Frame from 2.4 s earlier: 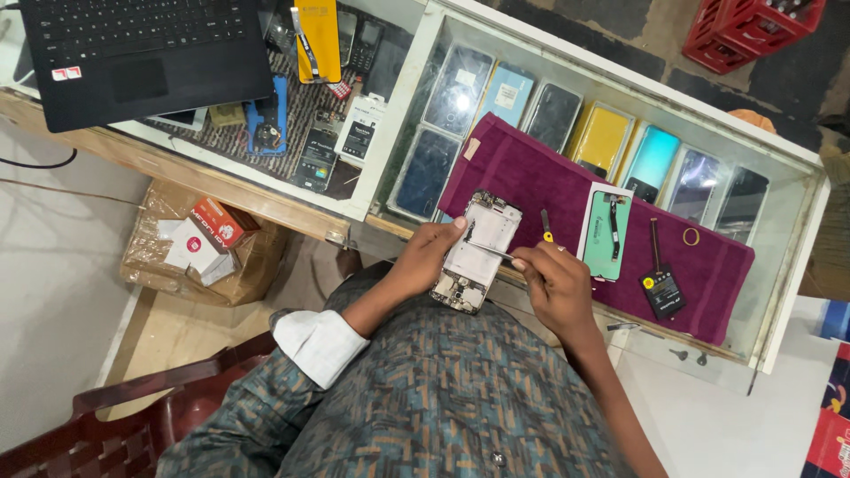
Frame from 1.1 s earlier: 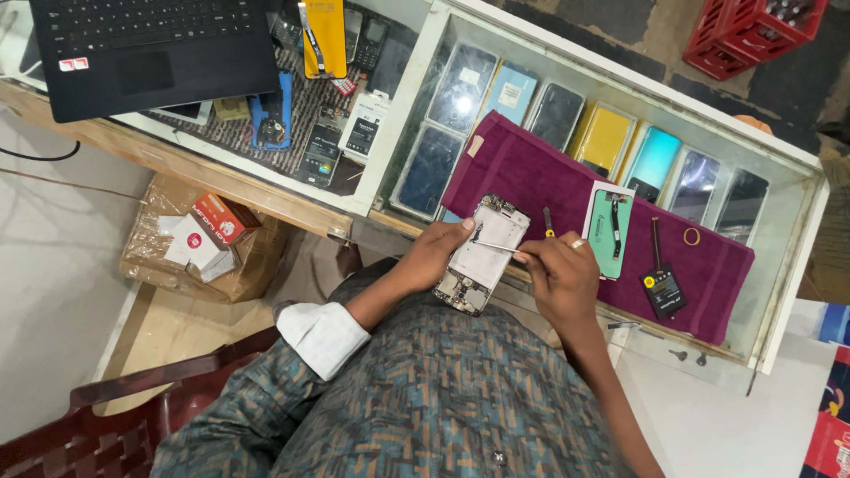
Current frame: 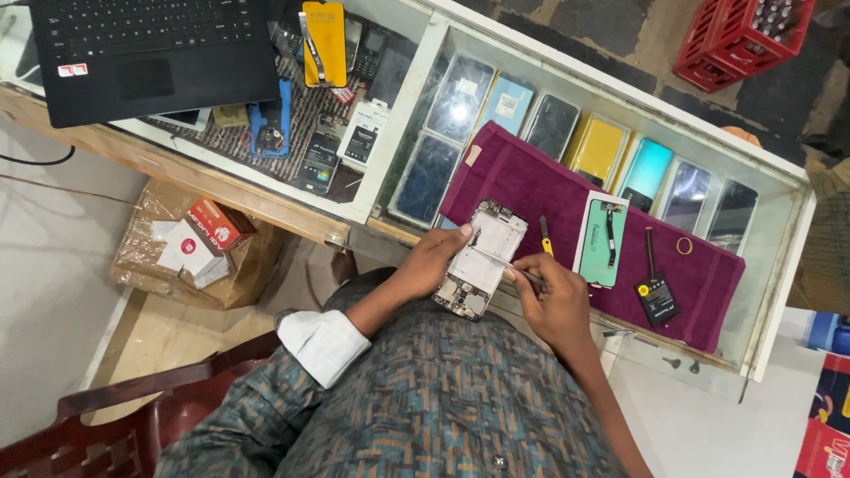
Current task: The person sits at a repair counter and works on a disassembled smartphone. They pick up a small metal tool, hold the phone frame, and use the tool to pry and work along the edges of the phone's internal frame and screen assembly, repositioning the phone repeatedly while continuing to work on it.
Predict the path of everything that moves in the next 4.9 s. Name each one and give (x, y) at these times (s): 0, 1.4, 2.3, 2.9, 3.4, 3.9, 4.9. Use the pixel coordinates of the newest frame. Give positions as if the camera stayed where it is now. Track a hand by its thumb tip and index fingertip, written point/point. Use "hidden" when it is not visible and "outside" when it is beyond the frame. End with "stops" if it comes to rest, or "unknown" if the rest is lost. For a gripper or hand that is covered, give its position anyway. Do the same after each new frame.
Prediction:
left hand: (467, 229)/(477, 261) (471, 229)/(477, 264) (474, 232)/(471, 271) (477, 230)/(472, 271) (486, 244)/(469, 272) (479, 232)/(474, 275) (486, 243)/(476, 274)
right hand: (510, 271)/(520, 265) (516, 262)/(525, 266) (521, 267)/(530, 272) (525, 267)/(532, 260) (523, 272)/(527, 269) (529, 266)/(527, 268) (524, 261)/(522, 284)

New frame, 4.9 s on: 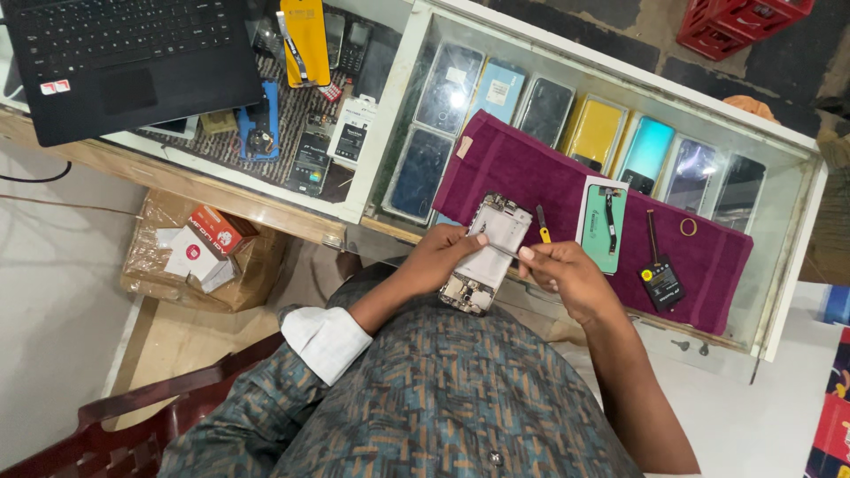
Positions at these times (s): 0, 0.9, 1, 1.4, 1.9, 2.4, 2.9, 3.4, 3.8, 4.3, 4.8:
left hand: (481, 234)/(473, 266) (489, 246)/(489, 221) (490, 243)/(491, 219) (489, 241)/(494, 238) (490, 237)/(485, 250) (488, 241)/(484, 251) (472, 223)/(486, 251) (482, 234)/(480, 252) (480, 225)/(480, 259) (480, 233)/(472, 257) (494, 249)/(481, 264)
right hand: (521, 250)/(520, 274) (529, 251)/(519, 265) (527, 249)/(518, 260) (526, 251)/(533, 246) (528, 253)/(533, 249) (523, 259)/(529, 253) (526, 249)/(524, 259) (518, 261)/(528, 250) (527, 248)/(525, 266) (516, 263)/(526, 253) (528, 248)/(525, 269)

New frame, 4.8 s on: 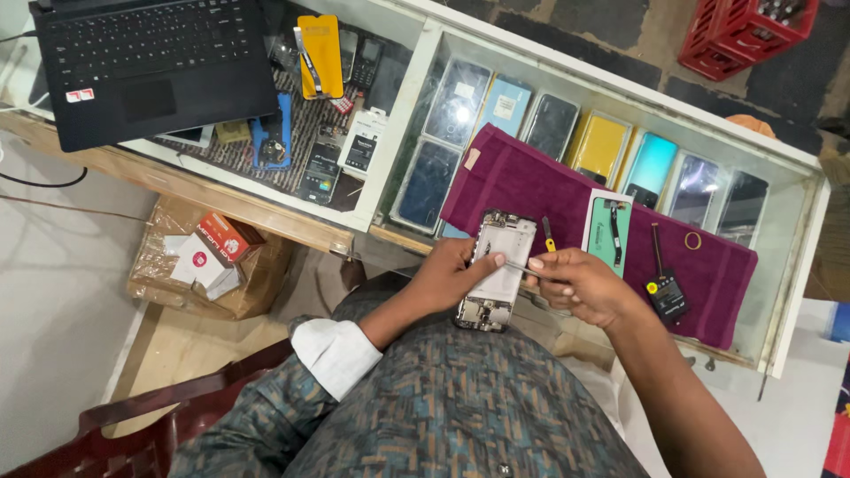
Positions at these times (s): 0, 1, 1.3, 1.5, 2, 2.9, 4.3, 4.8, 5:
disassembled smartphone frame: (495, 271) (486, 270) (481, 271) (476, 266) (476, 270) (477, 269) (481, 271) (486, 272) (491, 272)
thin metal pry tool: (523, 268) (517, 257) (514, 262) (509, 253) (508, 259) (510, 256) (513, 258) (522, 257) (521, 267)
left hand: (501, 258)/(487, 274) (489, 251)/(488, 270) (487, 255)/(485, 268) (476, 245)/(480, 261) (480, 246)/(477, 275) (480, 246)/(475, 268) (490, 259)/(488, 269) (494, 253)/(486, 275) (502, 271)/(502, 269)
right hand: (534, 259)/(530, 279) (534, 262)/(535, 257) (522, 254)/(519, 276) (518, 265)/(525, 258) (520, 264)/(527, 279) (521, 258)/(524, 258) (532, 267)/(531, 258) (531, 266)/(539, 257) (530, 264)/(528, 260)

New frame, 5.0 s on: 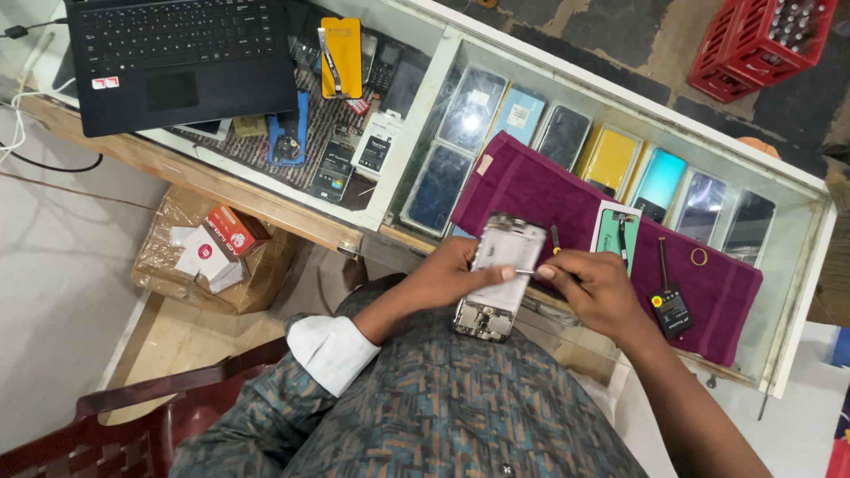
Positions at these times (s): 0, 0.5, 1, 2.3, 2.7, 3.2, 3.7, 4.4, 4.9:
disassembled smartphone frame: (499, 276) (507, 272) (509, 269) (506, 268) (504, 267) (505, 269) (505, 271) (477, 234) (488, 228)
thin metal pry tool: (530, 274) (542, 271) (534, 273) (532, 264) (528, 267) (530, 271) (530, 271) (552, 260) (546, 281)
left hand: (511, 276)/(511, 274) (509, 280)/(515, 269) (510, 281)/(513, 270) (509, 277)/(515, 265) (507, 276)/(511, 265) (507, 280)/(510, 268) (507, 280)/(508, 271) (478, 223)/(479, 225) (500, 209)/(483, 211)
right hand: (539, 270)/(537, 267) (564, 271)/(553, 260) (547, 280)/(552, 275) (542, 269)/(546, 265) (540, 276)/(546, 266) (536, 276)/(549, 268) (543, 272)/(548, 271) (556, 271)/(546, 257) (547, 284)/(543, 276)

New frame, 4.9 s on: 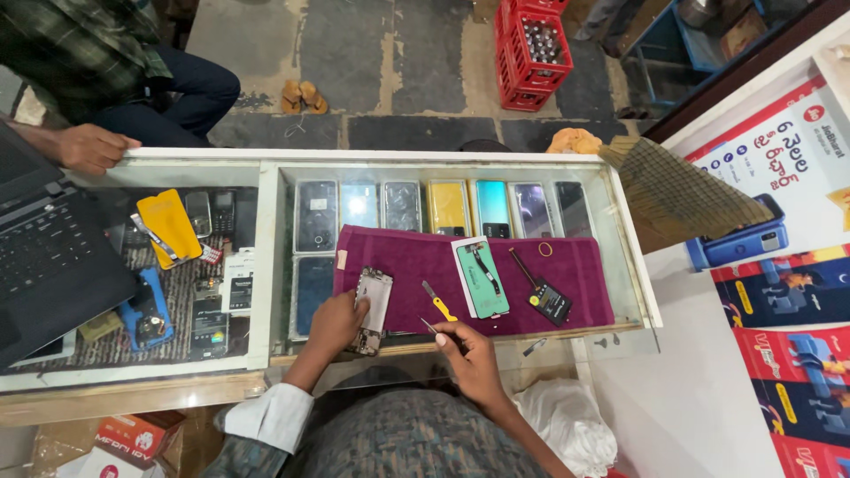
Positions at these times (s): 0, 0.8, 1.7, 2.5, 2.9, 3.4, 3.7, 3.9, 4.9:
thin metal pry tool: (437, 333) (430, 339) (428, 345) (410, 309) (397, 295) (409, 291) (406, 307) (410, 302) (408, 313)
left hand: (372, 290)/(361, 298) (373, 282)/(359, 292) (369, 293)/(355, 294) (362, 289)/(356, 291) (349, 283)/(347, 271) (361, 291)/(358, 271) (353, 287)/(361, 284) (361, 291)/(368, 285) (360, 298)/(367, 290)
right hand: (438, 336)/(434, 329) (431, 343)/(428, 335) (431, 350)/(428, 344) (389, 309)/(384, 306) (377, 291)/(375, 296) (392, 293)/(389, 294) (386, 305)/(384, 307) (392, 302)/(387, 301) (388, 309)/(383, 306)

